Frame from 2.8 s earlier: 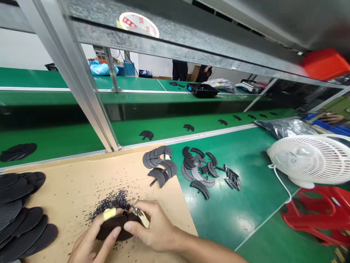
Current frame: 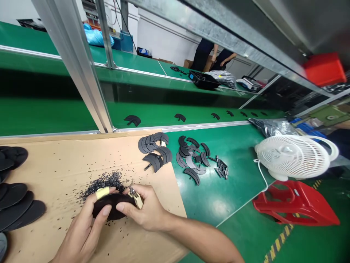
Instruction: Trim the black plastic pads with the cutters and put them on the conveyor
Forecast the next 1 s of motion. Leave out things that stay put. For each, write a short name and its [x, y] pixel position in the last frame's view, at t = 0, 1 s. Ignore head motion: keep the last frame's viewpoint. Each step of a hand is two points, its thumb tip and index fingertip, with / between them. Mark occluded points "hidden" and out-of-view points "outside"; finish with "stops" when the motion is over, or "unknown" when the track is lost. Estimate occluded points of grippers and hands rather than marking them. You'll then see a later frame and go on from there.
left hand: [107, 203]/[110, 188] [109, 206]/[112, 197]
right hand: [112, 210]/[123, 202] [111, 211]/[116, 203]

